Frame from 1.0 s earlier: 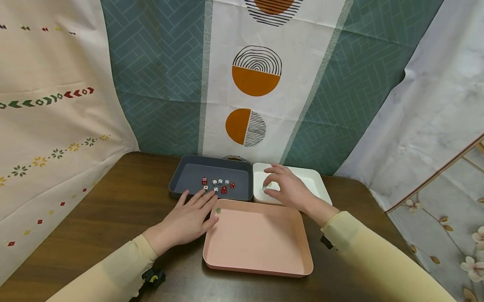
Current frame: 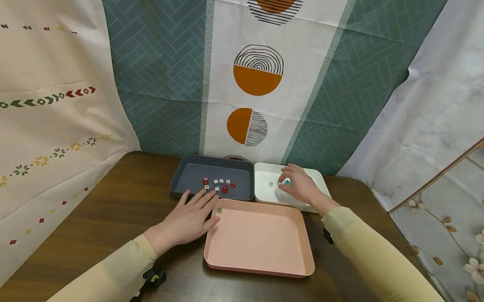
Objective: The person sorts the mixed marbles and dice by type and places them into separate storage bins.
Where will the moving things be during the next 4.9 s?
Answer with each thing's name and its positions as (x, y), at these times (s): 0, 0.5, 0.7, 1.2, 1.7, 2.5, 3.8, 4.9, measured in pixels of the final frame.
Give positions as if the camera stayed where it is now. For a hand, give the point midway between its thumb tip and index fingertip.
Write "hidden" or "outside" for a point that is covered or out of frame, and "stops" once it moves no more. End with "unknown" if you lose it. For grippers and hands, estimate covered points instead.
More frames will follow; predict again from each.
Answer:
right hand: (278, 186) (277, 186) (277, 186) (276, 186) (275, 186) (276, 185) (255, 191) (224, 207)

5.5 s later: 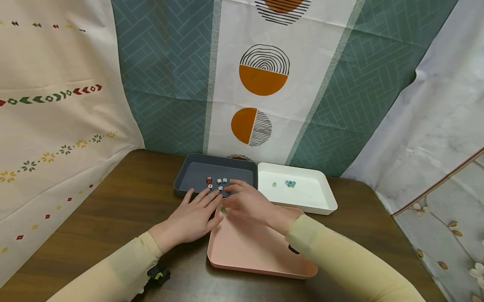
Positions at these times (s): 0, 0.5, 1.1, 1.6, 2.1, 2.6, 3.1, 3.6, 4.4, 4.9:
green glass marble: (223, 210) (223, 210) (223, 210) (221, 212) (222, 212) (222, 212) (224, 210) (238, 204) (268, 191) (279, 186)
right hand: (223, 209) (222, 210) (221, 212) (220, 213) (220, 212) (220, 213) (223, 210) (238, 206) (267, 194) (279, 189)

